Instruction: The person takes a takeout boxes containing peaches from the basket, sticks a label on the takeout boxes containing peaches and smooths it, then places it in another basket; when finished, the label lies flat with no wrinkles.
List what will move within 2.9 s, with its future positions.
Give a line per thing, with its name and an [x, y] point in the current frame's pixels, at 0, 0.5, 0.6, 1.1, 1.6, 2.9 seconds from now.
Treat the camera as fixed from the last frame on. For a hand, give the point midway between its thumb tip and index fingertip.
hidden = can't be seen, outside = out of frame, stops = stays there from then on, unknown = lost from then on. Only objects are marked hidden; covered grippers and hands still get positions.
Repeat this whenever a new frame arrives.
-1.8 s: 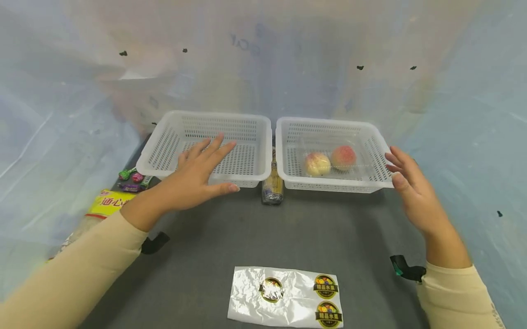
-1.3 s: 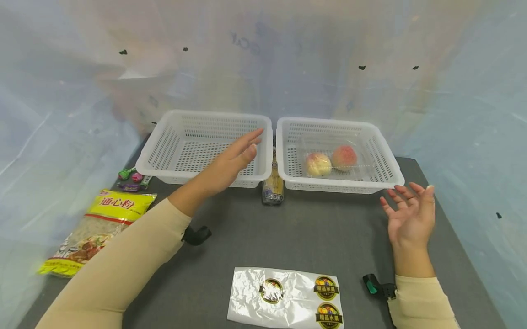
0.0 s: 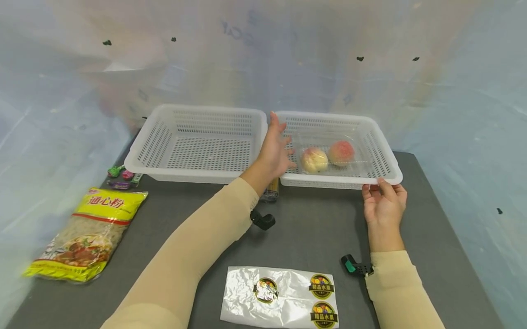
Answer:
clear plastic box of peaches: [328, 152] [328, 152] [328, 152] [333, 152] [336, 150] [343, 141]
left hand: [277, 117] [282, 116] [285, 120] [291, 128] [298, 129] [307, 130]

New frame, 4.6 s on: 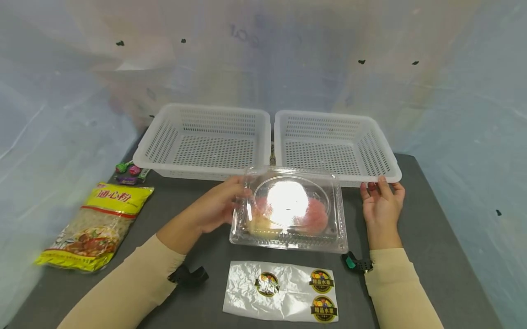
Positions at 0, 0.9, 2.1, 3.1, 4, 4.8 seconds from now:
clear plastic box of peaches: [289, 209] [271, 222] stops
white sticker backing sheet: [281, 291] [281, 291] [284, 293] [278, 209] [275, 188] [280, 186]
round black and gold fruit label: [267, 284] [267, 284] [271, 286] [276, 205] [277, 185] [288, 187]
left hand: [249, 187] [231, 202] [237, 273] [249, 186] [250, 168] [255, 176]
right hand: [384, 175] [384, 177] [375, 195] [328, 174] [287, 185] [296, 185]

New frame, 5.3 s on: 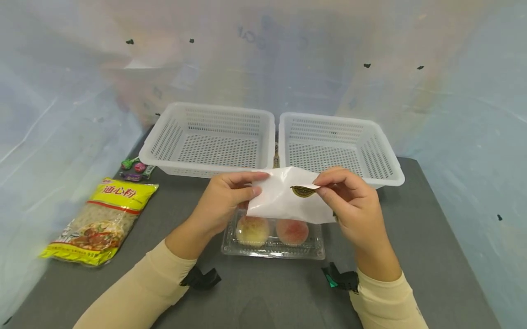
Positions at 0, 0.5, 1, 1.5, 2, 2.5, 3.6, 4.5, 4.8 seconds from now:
white sticker backing sheet: [290, 196] [293, 260] [291, 292] [276, 290] stops
round black and gold fruit label: [303, 190] [325, 191] [322, 196] [301, 200] [287, 200] [282, 204] [276, 211] stops
left hand: [261, 186] [260, 252] [243, 288] [224, 265] [253, 204] [274, 204] [270, 213] stops
right hand: [315, 188] [336, 189] [330, 193] [312, 200] [292, 202] [284, 205] [277, 212] stops

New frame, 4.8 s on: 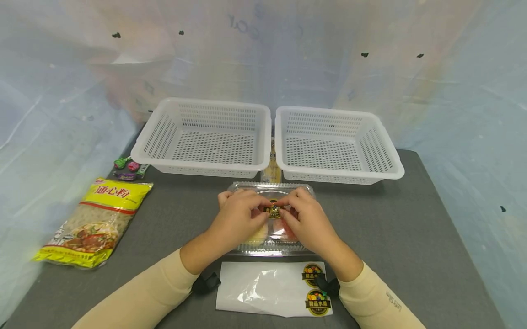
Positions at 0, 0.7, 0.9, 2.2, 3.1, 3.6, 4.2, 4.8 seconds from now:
round black and gold fruit label: [273, 209] [271, 210] [270, 209] [272, 211] [272, 211] [272, 212] [273, 214] [274, 221]
left hand: [266, 212] [268, 235] [266, 238] [253, 236] [167, 166] [143, 160] [158, 153] [157, 155]
right hand: [275, 210] [276, 219] [274, 218] [282, 229] [308, 211] [306, 211] [307, 212] [310, 216]

